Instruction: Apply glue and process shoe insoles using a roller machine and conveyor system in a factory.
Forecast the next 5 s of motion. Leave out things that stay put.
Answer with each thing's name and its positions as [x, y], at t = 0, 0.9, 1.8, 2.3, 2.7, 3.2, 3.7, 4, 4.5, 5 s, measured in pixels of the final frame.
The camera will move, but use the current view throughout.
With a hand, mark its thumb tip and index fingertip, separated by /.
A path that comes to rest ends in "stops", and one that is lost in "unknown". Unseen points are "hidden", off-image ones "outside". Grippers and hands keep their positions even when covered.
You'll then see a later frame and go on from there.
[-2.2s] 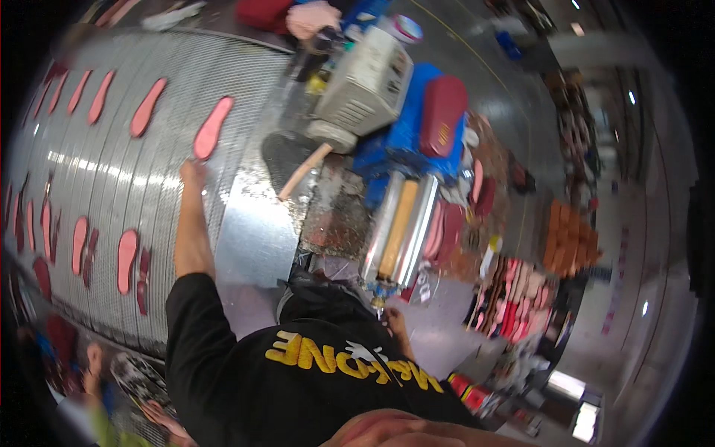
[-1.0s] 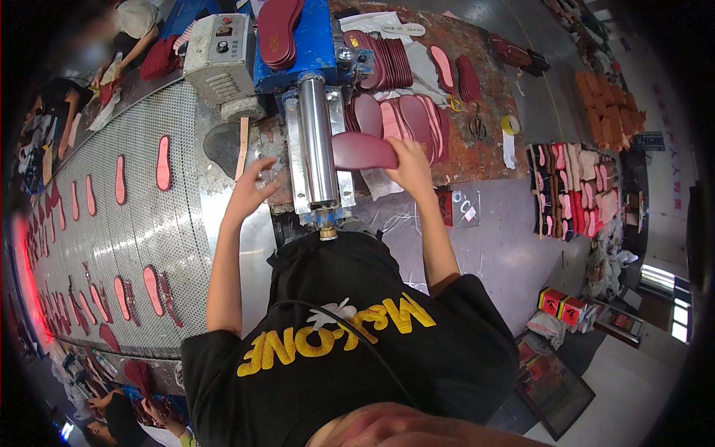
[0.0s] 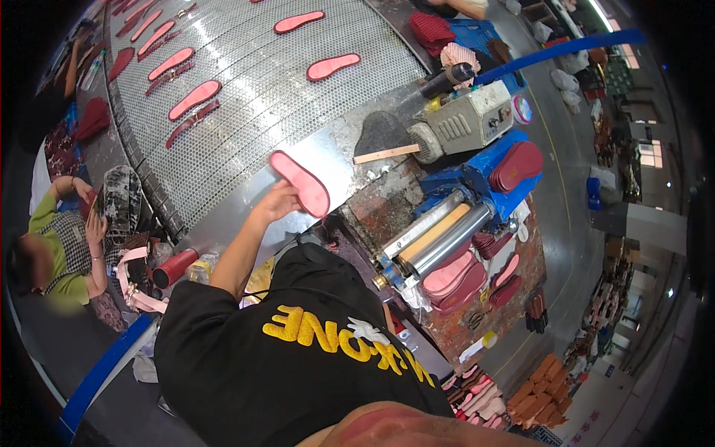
maroon and pink insole: [299, 183] [211, 139] [217, 125] [212, 118] stops
maroon and pink insole: [516, 165] [516, 165] [543, 186] [489, 263] [449, 240] [407, 187] [276, 120] [306, 97] [345, 69] [345, 69]
left hand: [298, 190]/[303, 178] [267, 170]/[269, 172] [218, 136]/[209, 127] [265, 145]/[268, 130] [407, 213]/[440, 197] [371, 174]/[402, 161] [252, 118]/[259, 127] [281, 95]/[289, 100] [309, 86]/[308, 89] [333, 189]/[335, 191]
right hand: [376, 297]/[374, 292] [518, 205]/[528, 202] [538, 216]/[544, 210] [483, 301]/[501, 288] [445, 272]/[466, 257] [385, 303]/[389, 299] [359, 320]/[359, 315] [358, 325]/[359, 319] [388, 306]/[391, 306] [424, 253]/[435, 266]

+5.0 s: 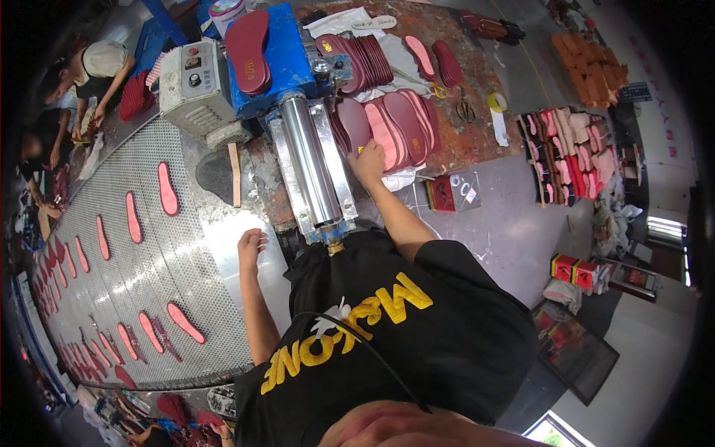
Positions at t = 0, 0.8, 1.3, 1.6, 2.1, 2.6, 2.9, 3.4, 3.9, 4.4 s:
maroon and pink insole: [354, 125] [342, 185] [238, 233] [234, 292] [208, 327] [212, 315] [208, 318] [197, 321] stops
left hand: [257, 234]/[260, 231] [300, 208]/[292, 163] [263, 235]/[246, 209] [251, 268]/[247, 260] [229, 316]/[231, 309] [218, 307]/[224, 305] [212, 306]/[214, 306] [215, 308]/[220, 306] [281, 283]/[284, 282] [323, 298]/[327, 298]
right hand: [353, 155]/[373, 147] [365, 180]/[359, 148] [383, 213]/[380, 213] [389, 216]/[384, 217] [384, 214]/[381, 214] [390, 230]/[386, 227] [384, 238]/[384, 238] [384, 161]/[382, 161] [354, 79]/[362, 63] [326, 72]/[349, 59]

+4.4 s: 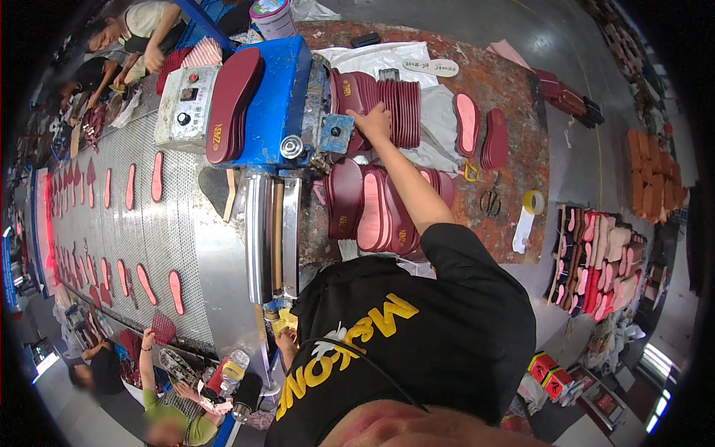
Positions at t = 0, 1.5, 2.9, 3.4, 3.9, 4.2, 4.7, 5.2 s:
stack of maroon insoles: [357, 106] [261, 348] [309, 342] [302, 353] [294, 252] [286, 113] [292, 84] [263, 100]
left hand: [277, 322]/[280, 325] [259, 342]/[245, 305] [297, 364]/[280, 328] [300, 349]/[291, 319] [279, 280]/[274, 236] [210, 253]/[218, 209] [217, 278]/[230, 273] [213, 271]/[220, 263]
right hand: [349, 114]/[384, 104] [275, 342]/[257, 288] [312, 342]/[293, 314] [353, 428]/[306, 381] [295, 292]/[308, 232] [296, 109]/[295, 110] [288, 75]/[324, 72] [257, 84]/[298, 62]

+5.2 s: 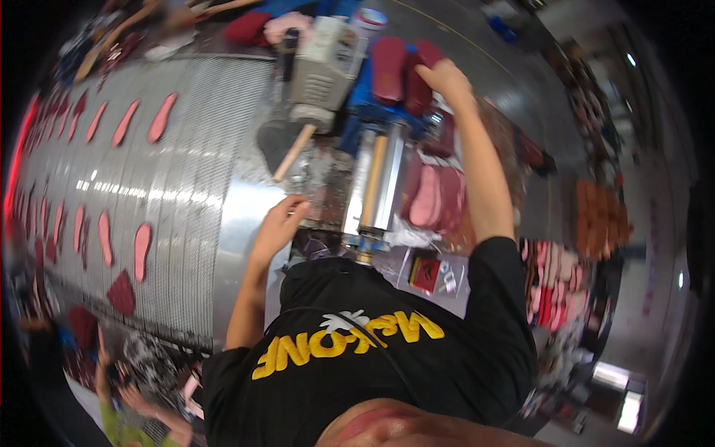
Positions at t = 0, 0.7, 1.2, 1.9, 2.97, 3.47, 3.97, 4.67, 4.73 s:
maroon and pink insole: [426, 69] [390, 186] [323, 170] [196, 205] [182, 128] stops
maroon and pink insole: [414, 182] [414, 182] [414, 182] [414, 182] [414, 182] [413, 171] [439, 192] [361, 176] [348, 177]
left hand: [306, 206]/[305, 203] [347, 204]/[363, 161] [293, 192]/[306, 157] [171, 226]/[181, 218] [188, 160]/[192, 162] [276, 208]/[279, 209] [326, 184]/[326, 174] [331, 188]/[344, 154] [321, 189]/[331, 155]
right hand: [420, 68]/[439, 69] [415, 198]/[414, 173] [391, 272]/[390, 262] [402, 293]/[394, 288] [438, 214]/[442, 214] [390, 193]/[420, 185] [424, 216]/[439, 203] [393, 247]/[396, 234] [391, 258]/[391, 250]

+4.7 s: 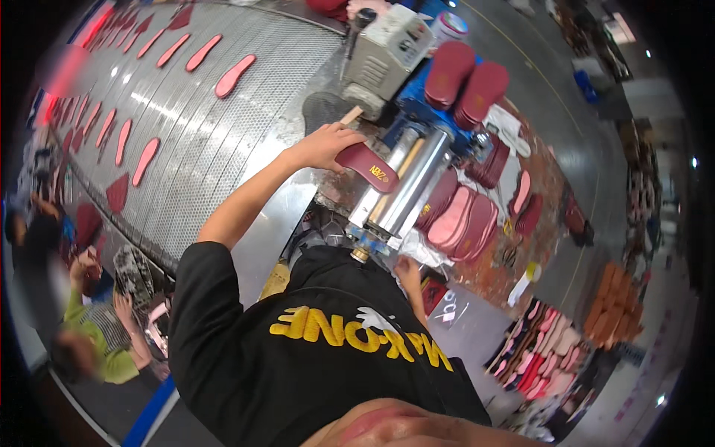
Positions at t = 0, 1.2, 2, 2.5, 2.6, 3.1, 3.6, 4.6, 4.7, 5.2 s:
maroon and pink insole: [368, 167] [157, 177] stops
maroon and pink insole: hidden hidden [503, 110] [429, 199] [408, 186] [347, 149] [216, 167] [240, 86] stops
left hand: [340, 172]/[360, 140] [216, 197]/[218, 197] [301, 200]/[303, 194] [362, 189]/[384, 157] [360, 195]/[386, 157] [313, 160]/[328, 133] [201, 173]/[213, 173] [250, 137]/[253, 139] [264, 160]/[268, 162] [313, 200]/[313, 197]
right hand: [394, 265]/[397, 257] [470, 205]/[472, 204] [527, 146]/[530, 139] [466, 203]/[462, 200] [454, 197]/[444, 194] [393, 264]/[389, 265] [389, 283]/[385, 283] [408, 264]/[410, 265] [420, 245]/[425, 243] [406, 204]/[442, 198]

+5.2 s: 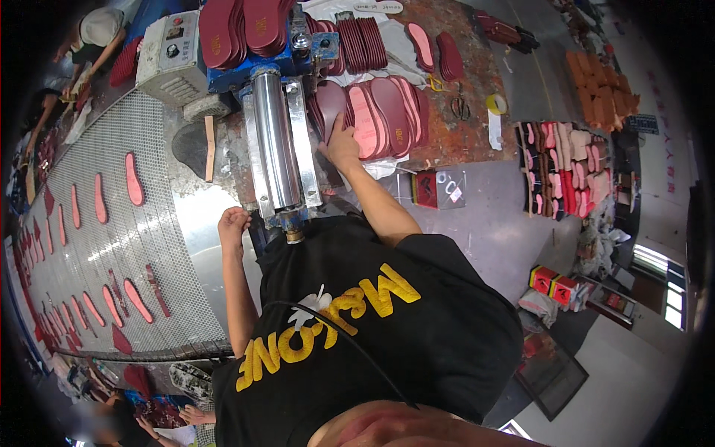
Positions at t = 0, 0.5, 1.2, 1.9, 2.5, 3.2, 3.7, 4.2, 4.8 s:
maroon and pink insole: [331, 110] [358, 134] [234, 169] [181, 287] [166, 294] [153, 301] stops
maroon and pink insole: [220, 31] [220, 31] [220, 31] [220, 31] [220, 31] [217, 18] [280, 35] [296, 140] [208, 167]
left hand: [244, 213]/[242, 210] [237, 193]/[232, 179] [231, 186]/[218, 153] [188, 281]/[186, 275] [174, 291]/[178, 286] [200, 249]/[203, 246] [245, 232]/[246, 230] [249, 181]/[241, 139] [207, 201]/[199, 172]
right hand: [322, 146]/[348, 113] [381, 161]/[385, 132] [360, 187]/[353, 166] [367, 202]/[361, 198] [407, 191]/[404, 189] [216, 45]/[234, 16] [345, 24]/[340, 17] [345, 116]/[341, 114] [364, 204]/[365, 208]

